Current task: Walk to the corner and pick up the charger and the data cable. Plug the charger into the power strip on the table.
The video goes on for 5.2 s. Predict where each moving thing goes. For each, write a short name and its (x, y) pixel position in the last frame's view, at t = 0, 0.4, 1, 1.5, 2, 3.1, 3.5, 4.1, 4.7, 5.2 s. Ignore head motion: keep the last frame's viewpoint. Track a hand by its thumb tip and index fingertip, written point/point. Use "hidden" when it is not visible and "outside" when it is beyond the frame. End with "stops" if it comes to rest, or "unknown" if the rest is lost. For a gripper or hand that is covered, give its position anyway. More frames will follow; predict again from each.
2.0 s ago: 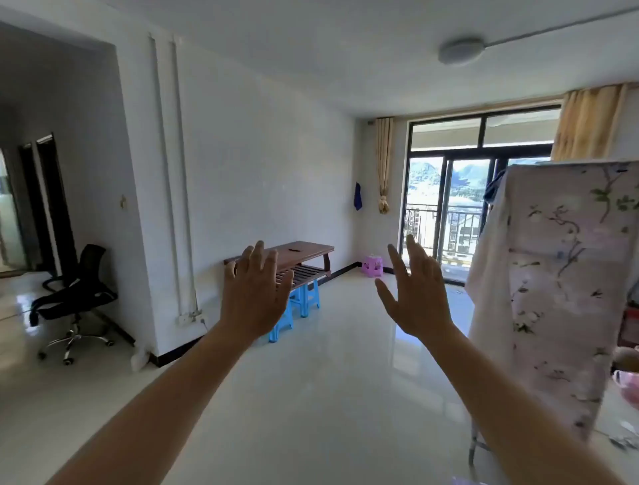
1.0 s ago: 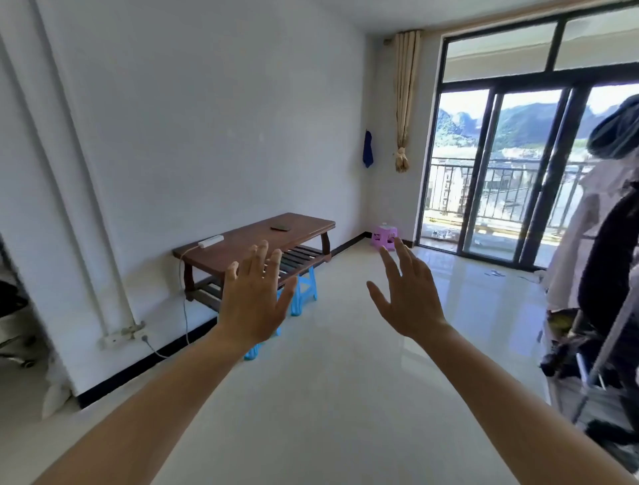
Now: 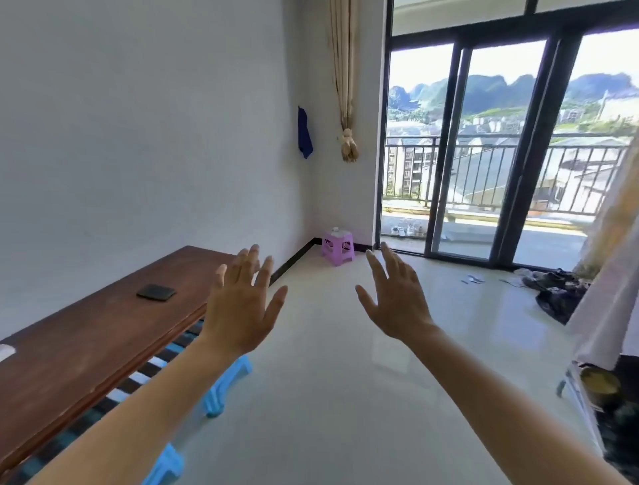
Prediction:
white charger plug: (336, 230) (336, 230) (336, 230) (336, 230) (336, 230) (335, 230) (335, 217) (314, 183) (281, 177) (252, 207)
white data cable: hidden hidden hidden (333, 228) (333, 228) (328, 240) (322, 222) (312, 185) (304, 184) (292, 214)
left hand: (282, 287)/(267, 263) (293, 208)/(284, 200) (330, 185)/(325, 181) (320, 179)/(315, 178) (328, 184)/(325, 182) (327, 236)/(326, 238) (321, 218)/(322, 220) (302, 181)/(304, 183) (282, 177)/(284, 181) (262, 204)/(264, 207)
right hand: (359, 287)/(372, 253) (334, 220)/(339, 201) (360, 186)/(366, 176) (340, 184)/(343, 177) (345, 185)/(349, 180) (336, 231)/(334, 228) (331, 219)/(333, 217) (313, 184)/(313, 183) (279, 177)/(277, 179) (249, 204)/(246, 206)

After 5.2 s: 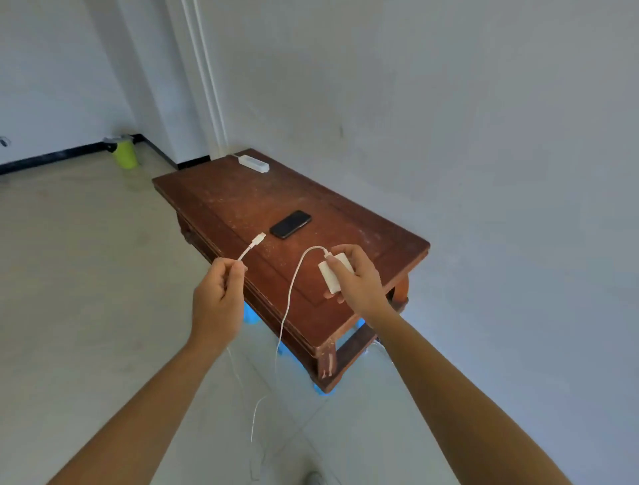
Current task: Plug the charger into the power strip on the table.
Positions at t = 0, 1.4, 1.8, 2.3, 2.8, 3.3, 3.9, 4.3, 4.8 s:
white charger plug: (336, 272) (240, 118) (247, 111) (246, 131) (254, 156) stops
white data cable: (260, 402) (165, 161) (170, 141) (191, 161) (197, 175) (196, 175) (194, 181) (190, 174) (204, 186)
left hand: (238, 264)/(247, 277) (186, 112)/(182, 122) (202, 109)/(193, 115) (227, 147)/(229, 152) (234, 164)/(243, 160) (235, 166)/(243, 161) (233, 159)/(241, 158) (227, 152)/(229, 159) (243, 182)/(238, 188)
right hand: (329, 256)/(330, 254) (234, 115)/(237, 123) (240, 114)/(247, 119) (242, 132)/(252, 128) (256, 153)/(259, 151) (256, 157)/(257, 152) (252, 159)/(257, 151) (244, 179)/(261, 175) (267, 213)/(288, 216)

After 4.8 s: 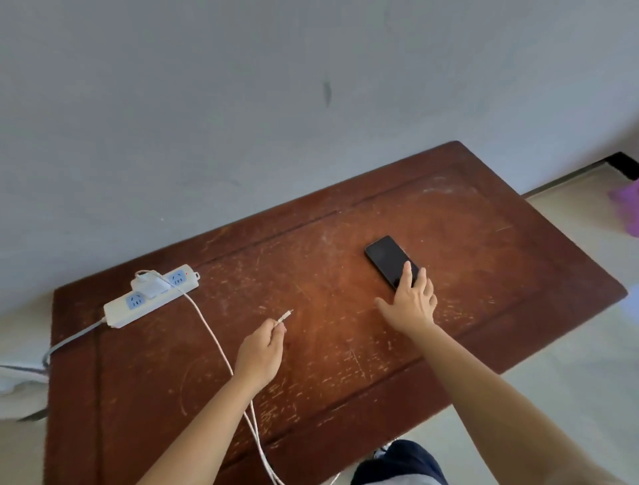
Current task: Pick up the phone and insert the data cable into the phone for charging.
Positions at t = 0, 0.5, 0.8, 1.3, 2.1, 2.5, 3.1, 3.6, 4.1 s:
white data cable: (254, 425) (278, 464) (277, 456) (283, 425) (321, 453) (338, 452) stops
black smartphone: (392, 263) (391, 262) (392, 292) (392, 257) (403, 269) (410, 270) (404, 264) (408, 265) (409, 265)
left hand: (279, 321)/(286, 337) (304, 322)/(304, 339) (289, 320)/(299, 338) (265, 286)/(279, 305) (347, 306)/(359, 314) (369, 312)/(371, 313) (375, 309)/(378, 314) (378, 311)/(381, 321) (376, 311)/(378, 323)
right hand: (375, 296)/(410, 262) (385, 285)/(412, 257) (375, 300)/(398, 293) (441, 231)/(383, 240) (445, 250)/(388, 238) (455, 247)/(392, 237) (451, 249)/(392, 231) (456, 247)/(394, 232) (457, 243)/(394, 236)

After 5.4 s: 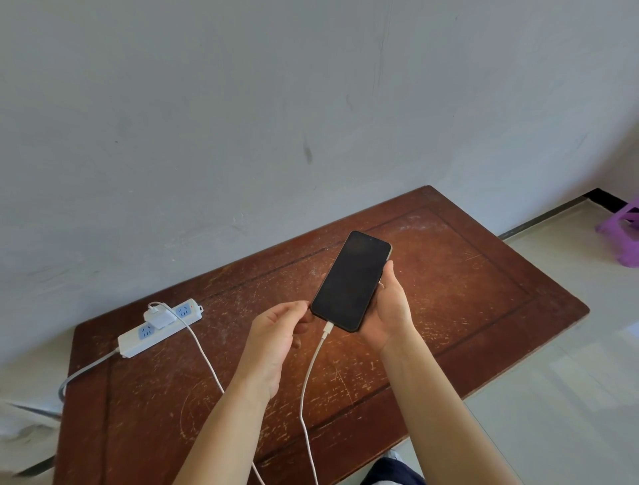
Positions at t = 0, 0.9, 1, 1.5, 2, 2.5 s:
white data cable: (302, 420) (325, 426) stops
black smartphone: (351, 281) (340, 279) (337, 280) (331, 301) (328, 319) (325, 318)
left hand: (302, 302)/(313, 306) (309, 317)/(315, 312) (310, 317)/(317, 309) (316, 336)/(319, 329) (318, 350)/(318, 346) (317, 351)/(314, 342)
right hand: (388, 260)/(349, 261) (369, 274)/(341, 276) (366, 276)/(341, 277) (354, 297)/(336, 294) (347, 328)/(340, 317) (350, 335)/(335, 320)

